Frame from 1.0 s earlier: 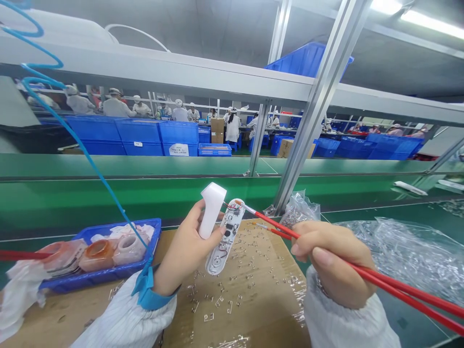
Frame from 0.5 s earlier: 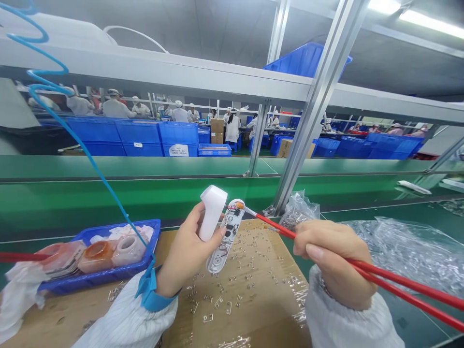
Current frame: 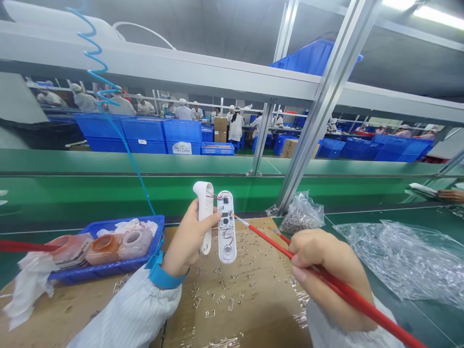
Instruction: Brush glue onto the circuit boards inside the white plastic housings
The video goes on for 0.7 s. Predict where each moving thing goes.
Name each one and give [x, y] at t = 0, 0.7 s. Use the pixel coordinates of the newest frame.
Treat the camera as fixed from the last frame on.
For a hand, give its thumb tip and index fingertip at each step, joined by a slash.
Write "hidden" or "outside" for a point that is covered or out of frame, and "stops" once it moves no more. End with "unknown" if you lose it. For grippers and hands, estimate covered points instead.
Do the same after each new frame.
pair of red paintbrushes: [323, 275] [293, 290]
right hand: [298, 262]/[301, 274] [276, 277]/[278, 296]

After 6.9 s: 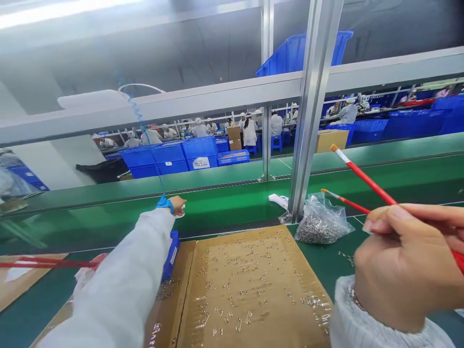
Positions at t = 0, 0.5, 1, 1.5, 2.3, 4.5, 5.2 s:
pair of red paintbrushes: [410, 220] [398, 229] [411, 261] [391, 272] [372, 307] [249, 276] [230, 296]
white housing with circuit board: hidden hidden hidden [215, 232] [200, 238] [196, 242] [184, 243]
right hand: [395, 205]/[396, 201] [372, 205]/[383, 209] [366, 221]/[378, 228] [346, 226]/[361, 232] [347, 268]/[326, 248] [239, 262]/[234, 265] [223, 277]/[216, 264]

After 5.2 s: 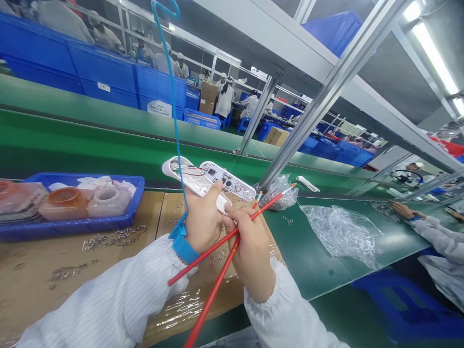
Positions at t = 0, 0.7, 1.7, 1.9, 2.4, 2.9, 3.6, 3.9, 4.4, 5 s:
pair of red paintbrushes: [238, 235] [381, 205] [366, 212] [348, 222] [329, 228] [338, 232] [304, 241] [297, 236] [317, 231] [310, 231]
white housing with circuit board: [209, 182] [222, 178] [224, 182] [220, 177] [224, 180] [222, 179] [218, 183] [218, 182] [221, 187] [222, 188]
left hand: [224, 179]/[203, 166] [230, 172]/[221, 162] [228, 185]/[221, 173] [223, 180]/[213, 166] [226, 186]/[223, 170] [225, 181]/[218, 169] [226, 171]/[215, 162] [228, 176]/[215, 164] [230, 176]/[220, 167] [231, 181]/[222, 172]
right hand: [229, 221]/[223, 210] [424, 217]/[357, 191] [383, 235]/[342, 225] [360, 245]/[331, 242] [316, 231]/[307, 243] [319, 225]/[317, 241] [293, 237]/[286, 246] [283, 234]/[281, 242] [294, 224]/[294, 236] [279, 223]/[286, 235]

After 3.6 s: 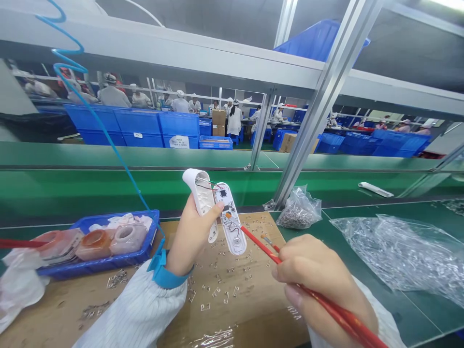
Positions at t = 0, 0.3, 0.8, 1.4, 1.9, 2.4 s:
pair of red paintbrushes: [308, 287] [300, 280] [329, 270] [322, 270] [370, 231] [427, 227]
left hand: [223, 199]/[214, 189] [225, 204]/[215, 192] [229, 203]/[220, 193] [233, 207]/[225, 197] [227, 202]/[221, 194] unknown
right hand: [295, 280]/[284, 295] [283, 275]/[281, 288] [297, 261]/[301, 277] [281, 259]/[293, 274] [373, 233]/[363, 226] [431, 230]/[436, 220]

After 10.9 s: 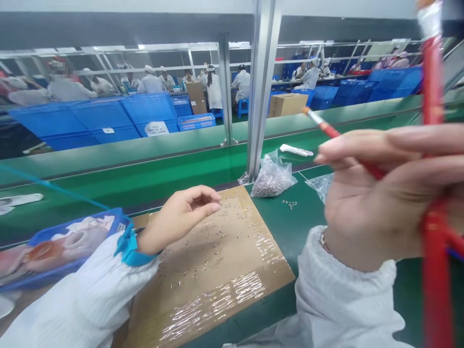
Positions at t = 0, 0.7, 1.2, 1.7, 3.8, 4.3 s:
pair of red paintbrushes: [431, 198] [227, 245] [224, 234] [222, 240] hidden hidden
white housing with circuit board: [16, 203] [16, 203] [16, 203] [16, 203] [65, 189] hidden
left hand: [219, 204]/[217, 202] [183, 238]/[185, 238] [200, 216]/[187, 212] [191, 227]/[197, 227] [123, 165]/[120, 162] unknown
right hand: [360, 173]/[284, 158] [195, 244]/[193, 244] [199, 222]/[184, 220] [206, 230]/[188, 233] unknown

